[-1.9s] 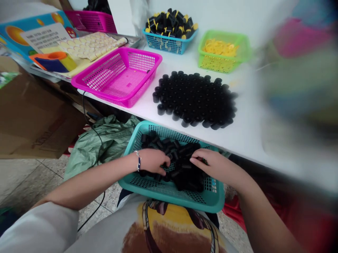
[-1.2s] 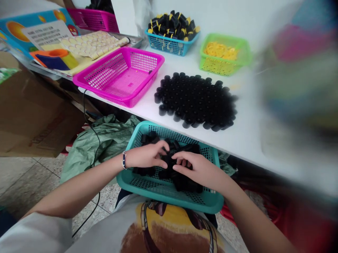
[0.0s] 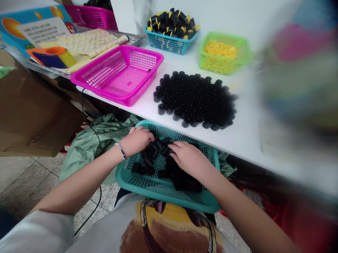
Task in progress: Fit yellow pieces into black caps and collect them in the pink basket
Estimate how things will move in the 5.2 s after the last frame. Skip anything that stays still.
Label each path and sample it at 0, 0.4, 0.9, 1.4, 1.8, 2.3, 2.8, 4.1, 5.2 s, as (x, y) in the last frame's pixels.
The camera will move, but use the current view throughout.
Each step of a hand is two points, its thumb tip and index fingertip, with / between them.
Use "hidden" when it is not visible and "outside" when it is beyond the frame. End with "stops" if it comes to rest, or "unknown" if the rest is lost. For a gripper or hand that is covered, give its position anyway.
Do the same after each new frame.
black plastic tube: hidden hidden (169, 148) (197, 153) (204, 157) hidden hidden hidden hidden
black cap: hidden hidden hidden (167, 152) (178, 161) hidden hidden hidden hidden
left hand: (151, 140)/(152, 143) (157, 159)/(154, 151) (155, 160)/(160, 153) (166, 151)/(170, 150) (175, 163)/(181, 157) (191, 188)/(196, 173) (154, 140)/(156, 135) (158, 155)/(164, 146) (150, 135)/(153, 133)
right hand: (172, 153)/(168, 147) (158, 149)/(159, 144) (171, 152)/(169, 146) (201, 153)/(194, 144) (209, 156)/(196, 150) (203, 166)/(204, 153) (195, 155)/(193, 147) (173, 151)/(168, 148) (174, 163)/(171, 156)

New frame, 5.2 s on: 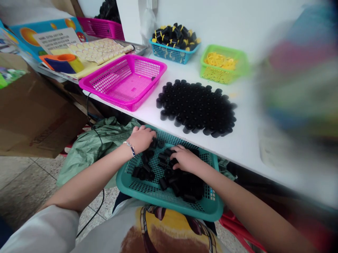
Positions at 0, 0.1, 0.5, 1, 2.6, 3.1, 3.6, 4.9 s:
black cap: hidden hidden hidden hidden (156, 137) (156, 138) (159, 146) hidden
left hand: (152, 140)/(154, 138) (147, 139)/(149, 140) (150, 148)/(151, 144) (158, 155)/(169, 137) (160, 146)/(165, 129) (159, 140)/(159, 138) (160, 155)/(168, 140) (147, 160)/(149, 155)
right hand: (174, 168)/(172, 161) (177, 165)/(172, 160) (162, 150)/(156, 144) (170, 144)/(164, 142) (227, 144)/(234, 138) (195, 155)/(208, 137) (190, 161)/(192, 143) (181, 169)/(176, 159)

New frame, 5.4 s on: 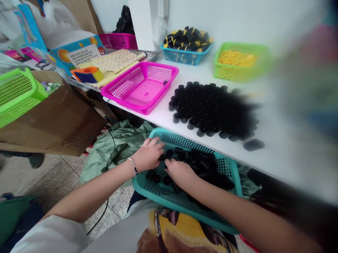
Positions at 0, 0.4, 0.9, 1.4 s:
black cap: hidden (158, 149) (166, 153) hidden
left hand: (159, 160)/(161, 156) (158, 154)/(163, 149) (161, 156)/(166, 149) (153, 174)/(158, 169)
right hand: (169, 168)/(168, 166) (169, 165)/(166, 155) (175, 159)/(177, 141) (161, 185)/(159, 175)

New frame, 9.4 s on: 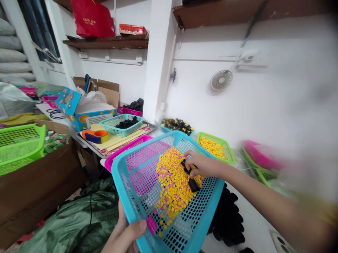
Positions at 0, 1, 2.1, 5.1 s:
blue basket of yellow and pink pieces: (167, 190) (162, 189) (163, 187) (145, 160)
handful of black plastic parts: (190, 174) (187, 177) (183, 186) hidden
left hand: (140, 221)/(141, 189) (141, 215)/(136, 185) (142, 214)/(130, 183) unknown
right hand: (192, 175)/(189, 172) (188, 177)/(191, 178) (182, 190)/(186, 189) unknown

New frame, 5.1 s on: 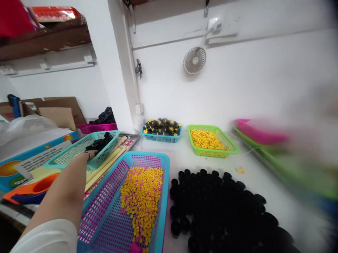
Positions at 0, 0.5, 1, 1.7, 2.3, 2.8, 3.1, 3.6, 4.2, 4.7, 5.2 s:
black cap: hidden (91, 137) hidden hidden hidden hidden hidden outside outside stops

